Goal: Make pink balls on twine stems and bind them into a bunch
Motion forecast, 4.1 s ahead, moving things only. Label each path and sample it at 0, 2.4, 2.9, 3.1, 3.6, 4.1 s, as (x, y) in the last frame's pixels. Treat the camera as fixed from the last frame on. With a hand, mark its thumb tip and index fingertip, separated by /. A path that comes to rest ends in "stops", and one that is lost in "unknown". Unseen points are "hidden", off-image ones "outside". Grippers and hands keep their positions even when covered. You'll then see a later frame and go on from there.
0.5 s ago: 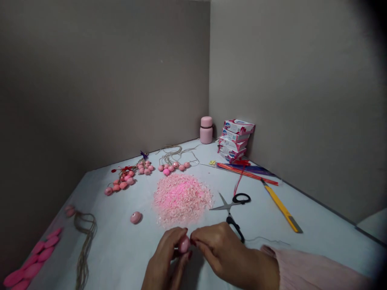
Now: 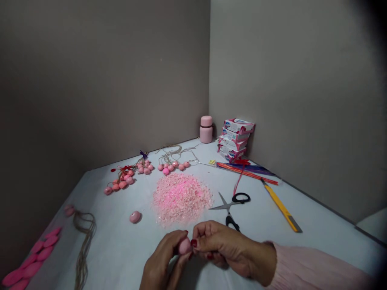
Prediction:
right hand: (189, 250)/(196, 245) (199, 251)/(198, 267) (197, 244)/(191, 259) (196, 244)/(190, 257) (202, 256)/(198, 266) (197, 244)/(194, 256)

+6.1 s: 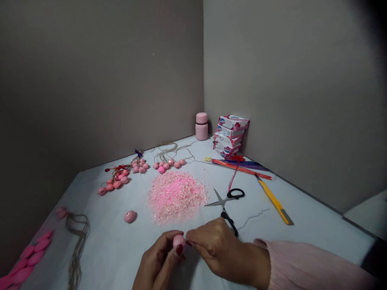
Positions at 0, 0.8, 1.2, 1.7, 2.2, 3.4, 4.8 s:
left hand: (182, 242)/(186, 241) (180, 244)/(174, 224) (176, 240)/(175, 223) (174, 242)/(172, 221) (177, 247)/(167, 219) (175, 242)/(176, 228) (177, 236)/(171, 264)

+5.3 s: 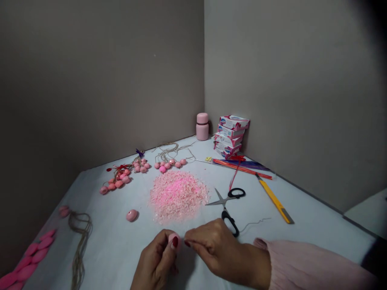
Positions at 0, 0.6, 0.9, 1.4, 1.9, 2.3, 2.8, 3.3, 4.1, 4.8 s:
pink ball with a hole: (174, 240) (173, 242) (163, 236) (163, 236) (164, 239) (165, 242) (166, 245) (169, 238) (157, 226) (148, 235)
left hand: (179, 235)/(180, 253) (178, 238)/(179, 252) (169, 232)/(170, 246) (165, 228)/(167, 242) (170, 232)/(171, 235) (163, 235)/(174, 225) (167, 247)/(172, 235) (177, 242)/(175, 237) (162, 233)/(165, 217) (154, 241)/(155, 233)
right hand: (191, 243)/(197, 259) (191, 243)/(193, 260) (193, 234)/(191, 249) (193, 230)/(190, 242) (193, 227)/(192, 239) (196, 218)/(193, 228) (197, 218)/(193, 228) (195, 217)/(192, 226) (196, 218)/(192, 226) (197, 213)/(194, 223)

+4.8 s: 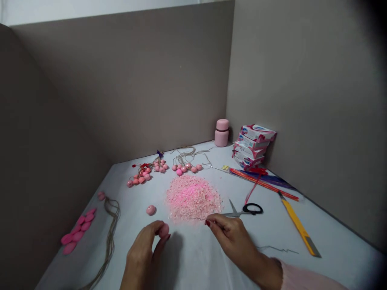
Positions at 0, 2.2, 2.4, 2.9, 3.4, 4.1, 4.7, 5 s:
pink ball with a hole: (163, 230) (199, 244) (203, 246) (202, 250) (200, 247) (201, 253) (203, 233) (206, 222)
thin metal wire: (265, 247) hidden hidden (263, 236) (264, 242) (262, 239) (269, 240) (272, 245)
left hand: (168, 237)/(170, 230) (207, 241)/(200, 243) (208, 247)/(205, 236) (199, 234)/(205, 263) (204, 237)/(205, 243) (197, 234)/(199, 231) (181, 238)/(190, 242) (203, 269)/(208, 270)

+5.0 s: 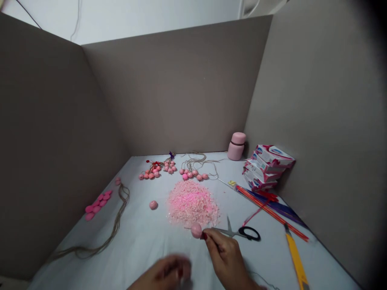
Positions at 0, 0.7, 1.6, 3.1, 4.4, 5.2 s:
pink ball with a hole: (197, 230) (196, 229) (195, 230) (192, 259) (199, 255) (195, 250)
thin metal wire: (254, 273) (256, 277) (256, 275) (249, 267) (255, 269) (254, 267)
left hand: (185, 270)/(189, 273) (186, 236)/(188, 217) (171, 223)/(175, 211) (187, 245)/(197, 264) (193, 242)/(198, 238) (199, 246)/(203, 258)
right hand: (208, 236)/(199, 242) (203, 233)/(200, 244) (205, 234)/(201, 244) (207, 258)/(200, 265) (211, 254)/(206, 263) (211, 254)/(205, 260)

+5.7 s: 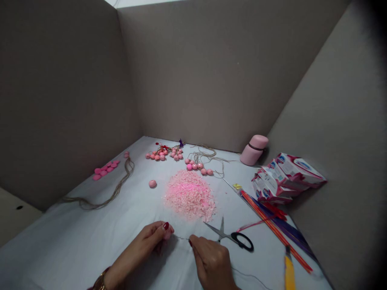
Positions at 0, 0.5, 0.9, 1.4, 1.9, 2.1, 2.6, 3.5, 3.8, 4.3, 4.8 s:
pink ball with a hole: (167, 234) (164, 226) (185, 272) (171, 218) (175, 225) (175, 224) (183, 234) (185, 240) stops
left hand: (172, 222)/(170, 240) (166, 224)/(169, 227) (188, 260)/(187, 272) (177, 217)/(181, 220) (176, 220)/(183, 215) (177, 223)/(183, 215) (187, 238)/(187, 228) (188, 242)/(189, 240) (190, 239)/(196, 234) (187, 238)/(188, 220) (187, 241)/(193, 236)
right hand: (197, 243)/(189, 246) (200, 236)/(194, 244) (202, 233)/(195, 239) (202, 233)/(194, 236) (204, 240)/(195, 234) (202, 241)/(193, 235) (201, 243)/(190, 239) (198, 245)/(188, 253) (198, 245)/(189, 251) (198, 244)/(188, 248) (197, 246)/(188, 252)

